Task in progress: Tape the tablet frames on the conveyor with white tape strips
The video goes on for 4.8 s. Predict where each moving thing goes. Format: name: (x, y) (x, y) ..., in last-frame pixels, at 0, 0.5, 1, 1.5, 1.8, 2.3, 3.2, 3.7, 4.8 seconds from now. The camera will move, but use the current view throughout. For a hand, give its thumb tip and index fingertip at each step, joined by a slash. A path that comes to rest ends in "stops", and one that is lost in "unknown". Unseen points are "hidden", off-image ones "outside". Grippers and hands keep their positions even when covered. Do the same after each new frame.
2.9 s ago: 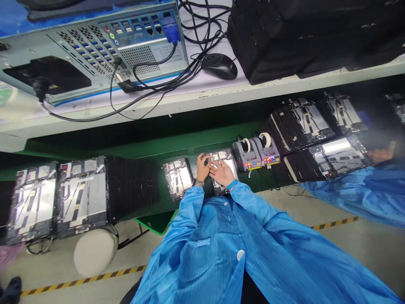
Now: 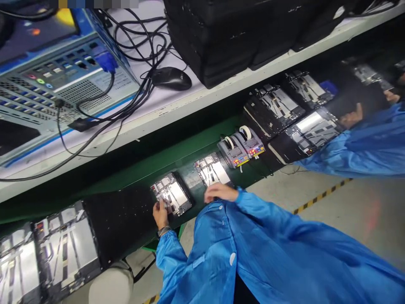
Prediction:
white tape strip: (241, 169) (244, 168) (204, 170) (203, 170) (203, 170) (205, 169) (207, 168) (207, 168) hidden
left hand: (162, 201)/(160, 202) (194, 175)/(193, 173) (198, 176)/(199, 174) (200, 173)/(199, 173) (201, 174)/(200, 173) (201, 175)/(199, 173) (222, 186)/(221, 176) (222, 187)/(221, 176) (215, 182)/(211, 172)
right hand: (206, 196)/(206, 199) (244, 169)/(244, 171) (206, 172)/(207, 173) stops

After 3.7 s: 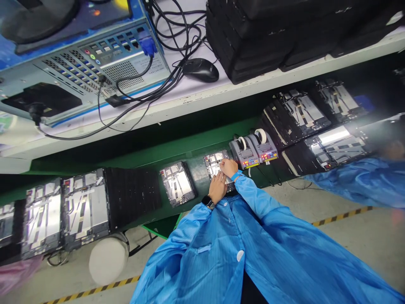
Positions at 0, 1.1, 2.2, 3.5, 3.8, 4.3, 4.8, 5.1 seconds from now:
white tape strip: hidden (267, 162) (281, 164) (228, 137) (223, 142) (219, 143) (218, 140) (218, 137)
left hand: (226, 184)/(227, 174) (221, 178)/(219, 168) (226, 159)/(220, 151) stops
right hand: (222, 164)/(223, 165) (270, 162)/(271, 166) (270, 166)/(279, 165) (231, 151)/(227, 138) (229, 155)/(223, 143) (226, 156)/(219, 144) (223, 158)/(220, 141) (225, 156)/(220, 138)

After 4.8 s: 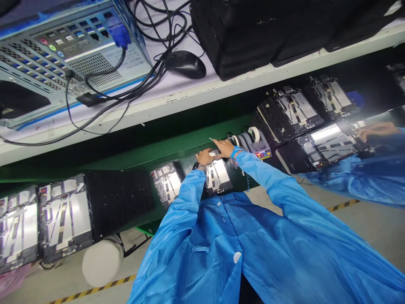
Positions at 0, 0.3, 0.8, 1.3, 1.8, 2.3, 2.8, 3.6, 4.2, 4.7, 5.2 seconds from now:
white tape strip: (211, 139) (211, 136) (212, 144) (195, 154) (197, 152) (201, 166) (202, 169) (203, 167) (205, 163) hidden hidden
left hand: (218, 156)/(213, 150) (217, 156)/(212, 151) (208, 152)/(204, 147) (199, 164)/(195, 160) (202, 162)/(198, 159) (201, 163)/(194, 156) (201, 164)/(196, 157) (201, 164)/(201, 160) (202, 162)/(201, 160) (201, 163)/(198, 157) (205, 179)/(203, 176)
right hand: (216, 158)/(213, 140) (218, 155)/(213, 137) (215, 153)/(213, 146) (203, 160)/(195, 154) (205, 160)/(197, 153) (206, 169)/(203, 164) (206, 166)/(201, 164) (208, 163)/(202, 165) (210, 170)/(203, 164) (264, 161)/(266, 164) (263, 161)/(265, 163)

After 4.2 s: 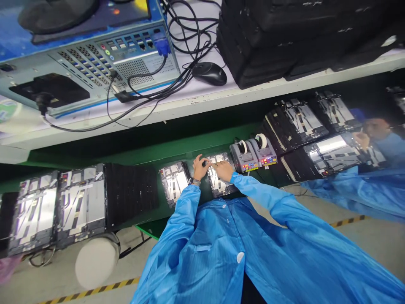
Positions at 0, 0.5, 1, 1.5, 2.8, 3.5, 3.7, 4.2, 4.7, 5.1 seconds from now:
tablet frame with silver back: (221, 175) (221, 175) (221, 175) (221, 175) (174, 184) stops
tablet frame with silver back: hidden hidden hidden hidden (220, 174) (219, 175) (218, 175) (211, 177) stops
white tape strip: hidden (267, 167) (266, 168) (270, 168) (256, 162) (235, 158) (234, 158) (223, 144) (210, 147) (209, 146)
left hand: (209, 164)/(209, 162) (208, 164)/(206, 158) (211, 181)/(209, 178) (213, 180)/(208, 177) (165, 191)/(162, 188) (218, 172)/(213, 170) unknown
right hand: (217, 172)/(211, 166) (270, 167)/(271, 170) (268, 168)/(270, 169) (265, 167)/(271, 169) (251, 170)/(257, 165) (225, 175)/(236, 161) (223, 176)/(235, 162) (220, 161)/(226, 145) (217, 164)/(212, 147) (217, 163)/(212, 146)

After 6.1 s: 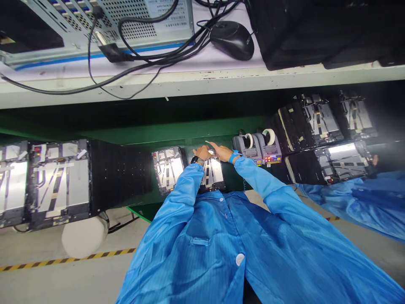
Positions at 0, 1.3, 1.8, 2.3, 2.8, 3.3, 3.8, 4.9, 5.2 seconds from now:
white tape strip: (207, 142) (214, 136) (229, 143) (200, 150) (192, 148) (191, 149) (194, 147) (201, 164) (202, 164)
left hand: (215, 157)/(210, 150) (216, 157)/(210, 150) (217, 157)/(210, 150) (192, 158)/(191, 152) (198, 160)/(196, 158) (198, 159)/(196, 159) (199, 158)/(195, 158) (197, 161)/(197, 156) (197, 161)/(199, 157)
right hand: (218, 156)/(210, 142) (216, 155)/(216, 136) (225, 155)/(230, 143) (206, 162)/(202, 149) (202, 158)/(194, 149) (201, 158)/(191, 149) (202, 158)/(195, 148) (205, 161)/(200, 161) (205, 159)/(201, 160)

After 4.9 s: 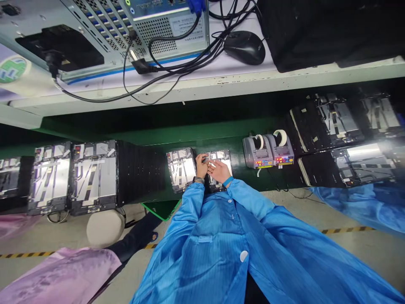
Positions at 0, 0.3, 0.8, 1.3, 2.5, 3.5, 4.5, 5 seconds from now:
white tape strip: hidden hidden (259, 172) (259, 172) (259, 172) (259, 172) (241, 173) (212, 160)
left hand: (208, 161)/(208, 156) (208, 161)/(209, 157) (208, 161)/(209, 157) (208, 161)/(209, 157) (209, 159)/(209, 156) (210, 166)/(210, 158) (209, 173)/(205, 166) (207, 165)/(208, 163)
right hand: (215, 161)/(211, 161) (216, 159)/(212, 160) (216, 163)/(212, 163) (212, 161)/(208, 161) (220, 160)/(215, 158) (231, 176)/(226, 173) (241, 174)/(242, 176) (208, 158)/(210, 154)

